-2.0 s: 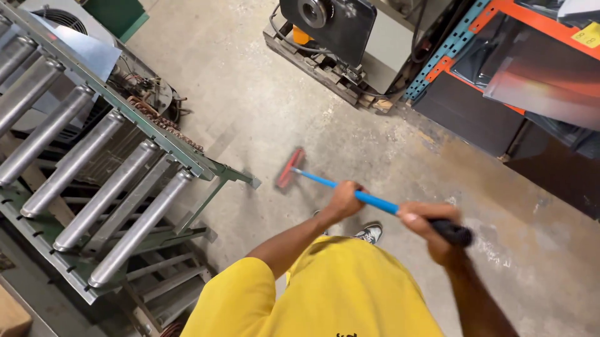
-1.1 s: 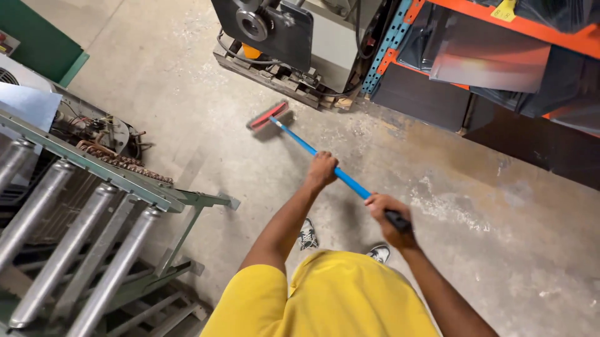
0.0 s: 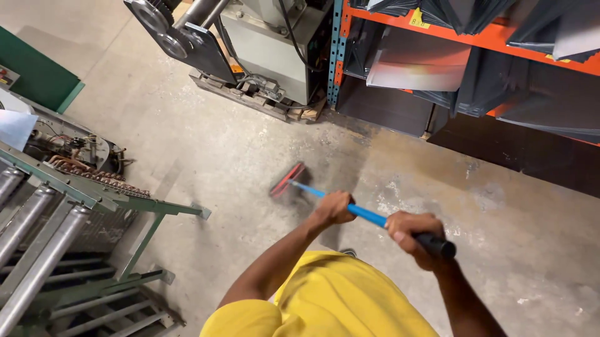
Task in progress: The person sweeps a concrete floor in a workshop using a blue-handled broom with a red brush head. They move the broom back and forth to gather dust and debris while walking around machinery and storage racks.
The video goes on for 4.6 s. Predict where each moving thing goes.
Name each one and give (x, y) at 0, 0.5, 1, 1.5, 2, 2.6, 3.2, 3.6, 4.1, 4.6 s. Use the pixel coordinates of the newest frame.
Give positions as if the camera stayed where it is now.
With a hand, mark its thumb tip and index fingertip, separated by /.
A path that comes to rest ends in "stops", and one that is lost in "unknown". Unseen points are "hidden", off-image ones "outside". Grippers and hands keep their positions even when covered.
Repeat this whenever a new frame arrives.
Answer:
blue-handled broom with red brush head: (321, 195) (267, 204) (298, 222) (246, 212) (296, 217) (377, 216) (339, 174) (401, 184) (358, 158) (381, 175)
left hand: (353, 213)/(349, 212) (295, 219)/(296, 220) (349, 228)/(348, 231) (292, 223)/(293, 224) (333, 217)/(334, 220) (406, 225)/(402, 223) (364, 196)/(362, 187) (445, 195)/(441, 199) (390, 179)/(387, 185) (404, 190)/(402, 190)
right hand: (389, 230)/(400, 248) (326, 239)/(323, 240) (345, 212)/(361, 241) (319, 238)/(326, 250) (368, 220)/(377, 240) (492, 244)/(498, 265) (419, 208)/(414, 214) (542, 162)/(538, 186) (469, 192)/(459, 200) (480, 208)/(477, 215)

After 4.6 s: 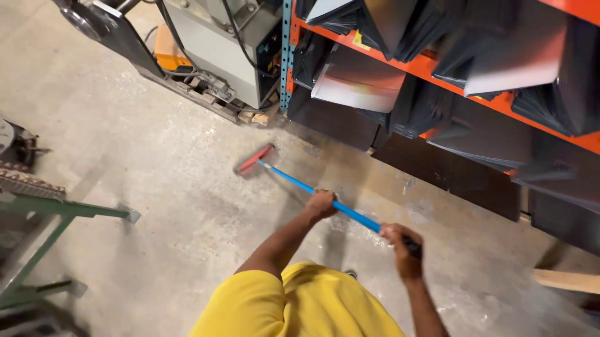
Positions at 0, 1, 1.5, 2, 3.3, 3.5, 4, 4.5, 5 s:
blue-handled broom with red brush head: (310, 190) (359, 249) (390, 271) (382, 319) (427, 334) (402, 333) (396, 316) outside (433, 331)
left hand: (335, 205)/(334, 205) (374, 254)/(370, 253) (416, 267)/(412, 268) (413, 321)/(411, 323) (454, 314)/(448, 312) (428, 327)/(423, 324) (407, 306)/(403, 303) (512, 331)/(510, 336) outside/(457, 336)
right hand: (389, 231)/(385, 238) (482, 312)/(477, 324) (524, 300)/(519, 311) outside outside outside outside outside outside

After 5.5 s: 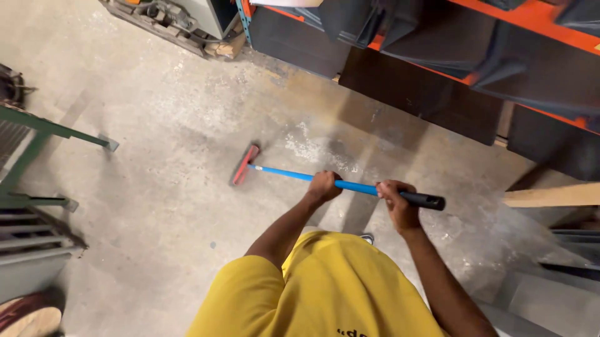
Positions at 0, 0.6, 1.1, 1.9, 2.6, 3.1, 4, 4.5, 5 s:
blue-handled broom with red brush head: (309, 178) (453, 211) (353, 201) (407, 224) (384, 175) (426, 188) (469, 228) (401, 207) (549, 223)
left hand: (339, 186)/(341, 185) (442, 204)/(438, 213) (380, 216)/(378, 212) (440, 227)/(436, 227) (396, 193)/(394, 189) (447, 213)/(446, 204) (484, 246)/(483, 243) (413, 216)/(410, 220) (565, 215)/(561, 214)
right hand: (383, 183)/(385, 196) (493, 195)/(506, 225) (450, 238)/(445, 252) (523, 226)/(528, 260) (455, 233)/(453, 234) (496, 233)/(497, 237) outside (479, 248)/(479, 255) outside

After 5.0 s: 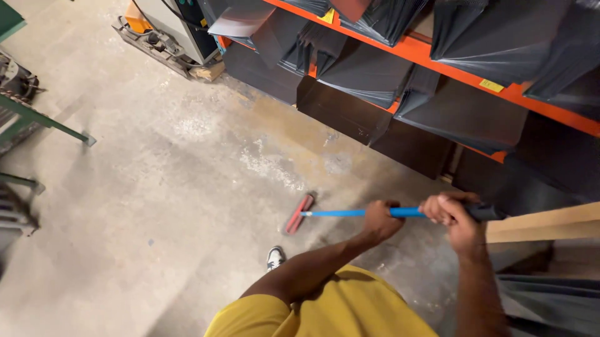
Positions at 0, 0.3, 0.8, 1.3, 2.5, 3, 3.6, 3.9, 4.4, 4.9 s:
blue-handled broom with red brush head: (361, 213) (385, 223) (346, 216) (340, 217) (326, 226) (391, 234) (509, 255) (502, 249) (524, 263) outside
left hand: (400, 216)/(399, 216) (429, 222)/(423, 226) (379, 225)/(379, 232) (367, 230)/(363, 230) (358, 245)/(357, 244) (413, 240)/(414, 240) (543, 274)/(535, 277) (508, 268)/(505, 271) (558, 286)/(552, 283) outside/(596, 302)
right hand: (440, 197)/(451, 222) (476, 196)/(486, 223) (448, 235)/(450, 249) (420, 239)/(416, 247) (433, 241)/(437, 258) (499, 234)/(508, 257) outside outside outside outside

